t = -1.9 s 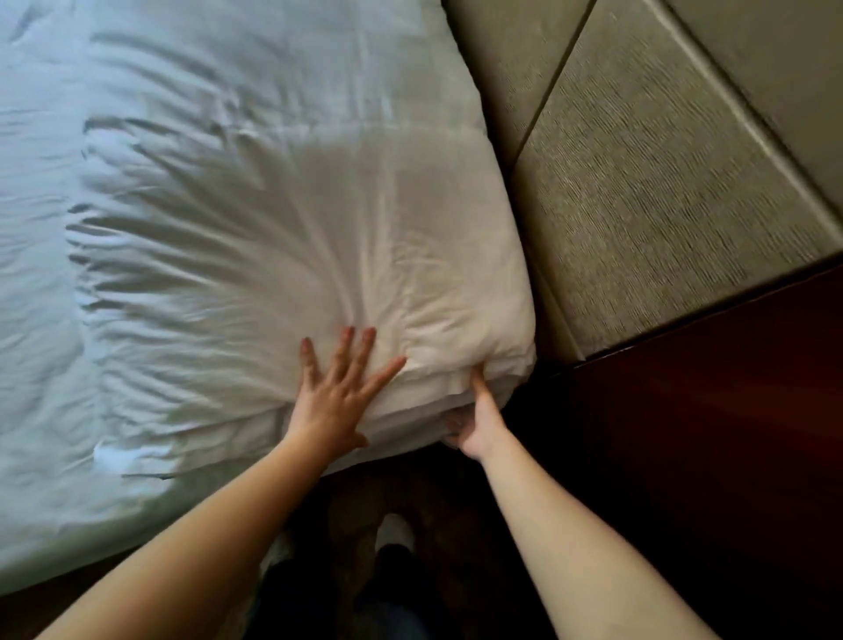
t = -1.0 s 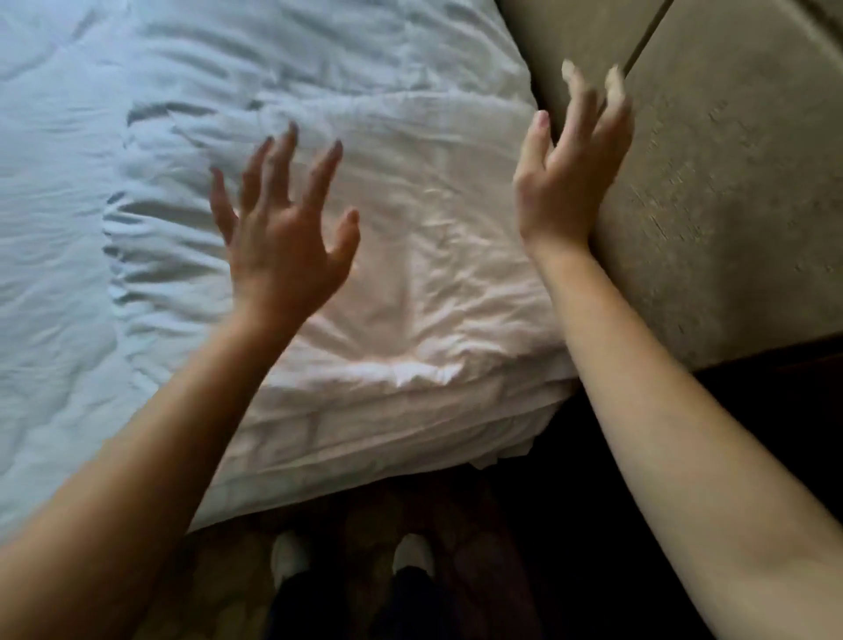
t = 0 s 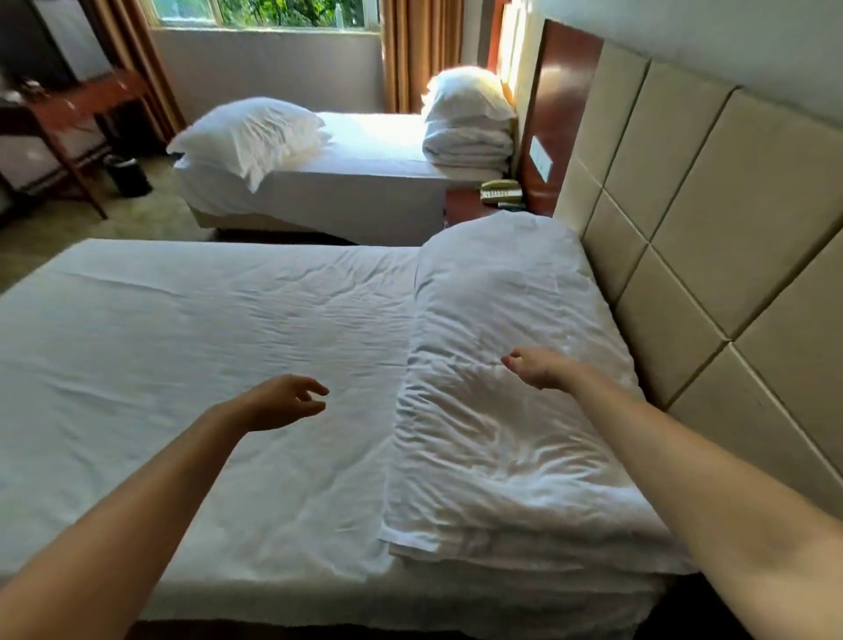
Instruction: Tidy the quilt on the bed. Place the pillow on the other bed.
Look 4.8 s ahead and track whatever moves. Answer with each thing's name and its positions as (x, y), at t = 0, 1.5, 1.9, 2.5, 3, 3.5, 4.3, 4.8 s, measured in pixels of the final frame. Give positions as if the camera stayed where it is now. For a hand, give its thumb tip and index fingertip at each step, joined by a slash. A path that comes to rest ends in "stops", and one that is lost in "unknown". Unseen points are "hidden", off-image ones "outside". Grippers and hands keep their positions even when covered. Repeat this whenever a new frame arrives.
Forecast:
left hand: (323, 406)/(327, 395) outside outside outside outside outside (146, 59)/(152, 62) (261, 40)/(259, 42)
right hand: (501, 355)/(510, 363) outside outside outside outside outside (83, 56)/(93, 65) (197, 73)/(185, 69)

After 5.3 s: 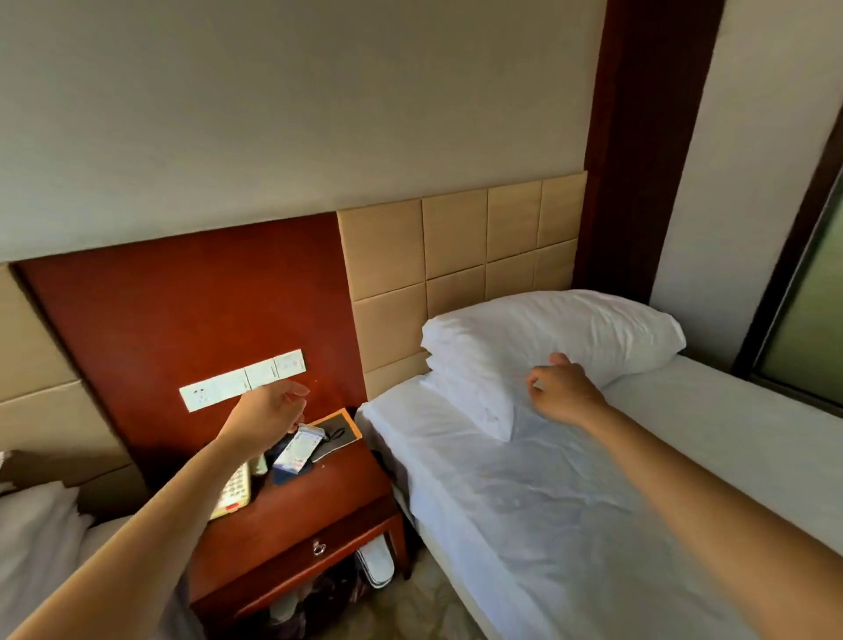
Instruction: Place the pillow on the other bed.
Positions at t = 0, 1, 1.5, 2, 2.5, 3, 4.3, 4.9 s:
folded white quilt: (547, 348) (517, 352) (524, 363) (490, 333) (494, 329) (527, 319) (526, 344) (517, 345)
left hand: (299, 399)/(307, 393) (473, 366)/(474, 368) (460, 394)/(462, 387) (432, 295)/(433, 293) (472, 281)/(471, 274) (506, 309)/(499, 310) (505, 347)/(505, 336) (472, 375)/(468, 359)
right hand: (531, 382)/(526, 383) (499, 398)/(507, 366) (509, 433)/(525, 397) (483, 343)/(485, 318) (503, 292)/(509, 289) (538, 292)/(546, 298) (516, 352)/(522, 357) (476, 381)/(491, 375)

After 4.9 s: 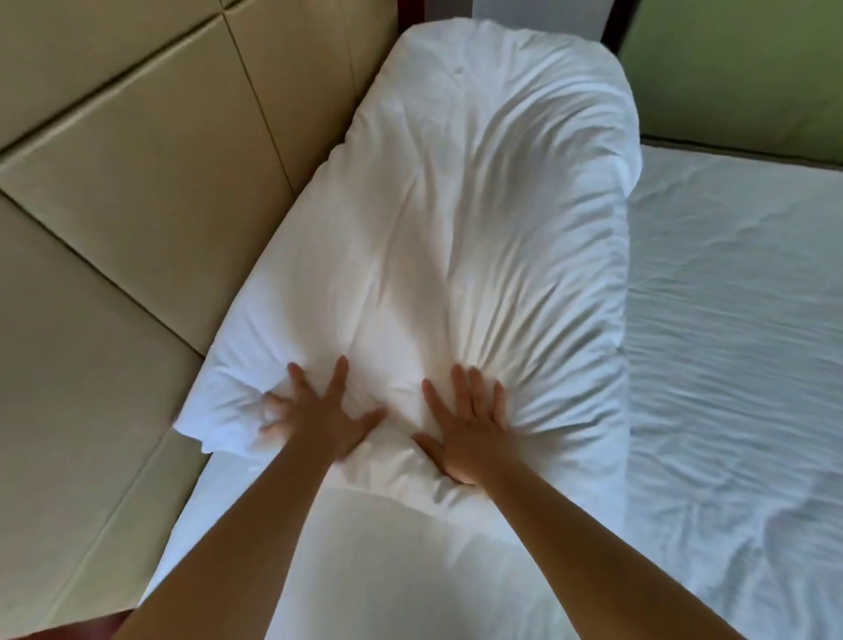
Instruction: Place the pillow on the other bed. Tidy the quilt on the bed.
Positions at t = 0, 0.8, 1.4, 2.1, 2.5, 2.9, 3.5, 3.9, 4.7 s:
folded white quilt: (441, 264) (435, 297) (521, 204) stops
left hand: (386, 407)/(341, 357) (402, 444)/(380, 388) (439, 603)/(427, 515) unknown
right hand: (413, 427)/(427, 376) (459, 513)/(450, 460) outside unknown

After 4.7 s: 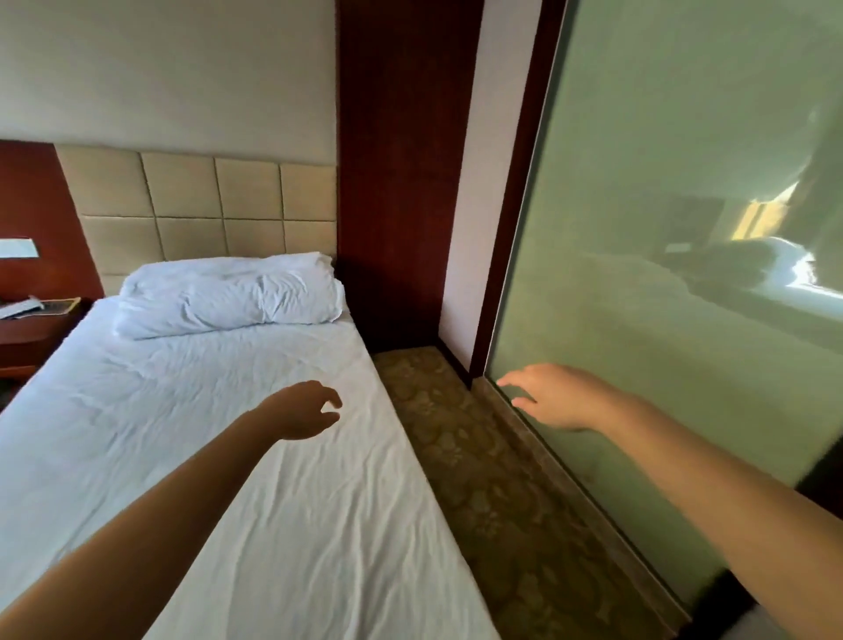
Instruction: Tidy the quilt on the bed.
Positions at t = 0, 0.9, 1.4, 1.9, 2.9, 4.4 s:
folded white quilt: (230, 296) (230, 296) (230, 296) (230, 296) (269, 283) (276, 263)
left hand: (339, 411)/(341, 402) (434, 289)/(429, 296) (389, 293)/(381, 297) (342, 314)/(327, 321) (307, 273)/(291, 269) (334, 282)/(316, 279)
right hand: (509, 392)/(493, 376) (501, 263)/(488, 257) (425, 263)/(416, 263) (349, 300)/(345, 295) (299, 264)/(290, 262) (318, 261)/(313, 270)

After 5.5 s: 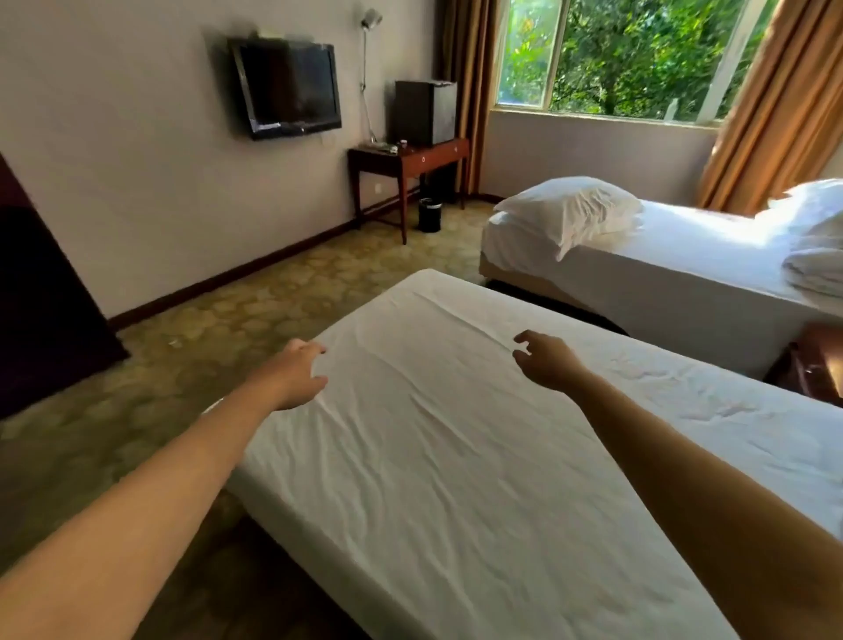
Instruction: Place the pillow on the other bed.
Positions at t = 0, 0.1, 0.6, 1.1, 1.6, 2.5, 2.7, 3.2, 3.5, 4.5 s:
left hand: (329, 370)/(327, 341) (283, 326)/(282, 303) (76, 258)/(77, 247) (193, 178)/(204, 175) (276, 142)/(284, 140) (425, 114)/(431, 111) (446, 107)/(452, 105) (509, 130)/(514, 130) (545, 142)/(548, 144) (577, 179)/(568, 175)
right hand: (514, 349)/(517, 337) (442, 311)/(446, 303) (222, 230)/(227, 230) (269, 194)/(276, 196) (329, 158)/(335, 160) (451, 125)/(456, 129) (475, 118)/(481, 121) (530, 135)/(536, 137) (557, 152)/(563, 154) (593, 198)/(613, 200)

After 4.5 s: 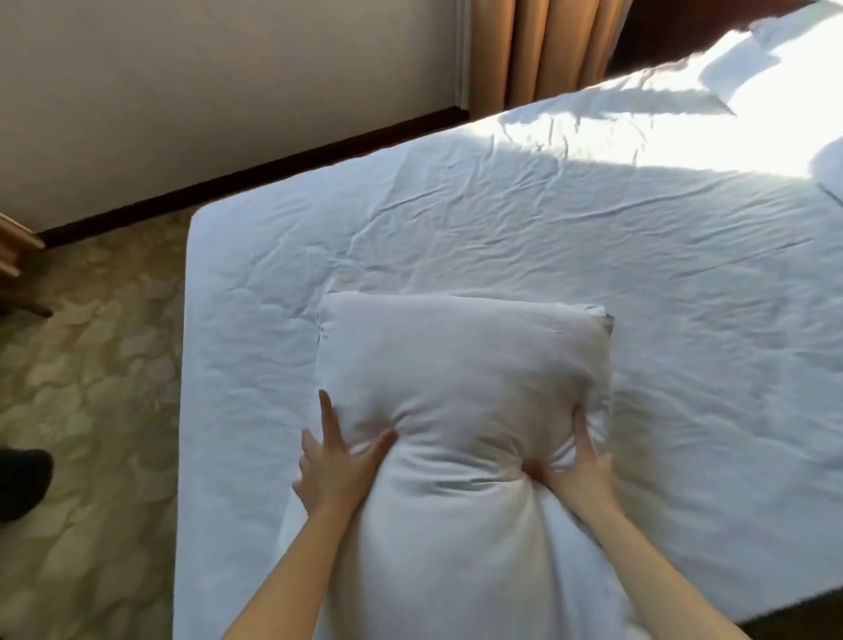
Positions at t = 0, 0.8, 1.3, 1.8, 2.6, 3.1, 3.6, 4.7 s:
white pillow: (461, 488) outside hidden hidden hidden hidden hidden hidden
left hand: (391, 425)/(317, 388) (785, 569)/(659, 388) unknown
right hand: (519, 458)/(579, 402) outside unknown

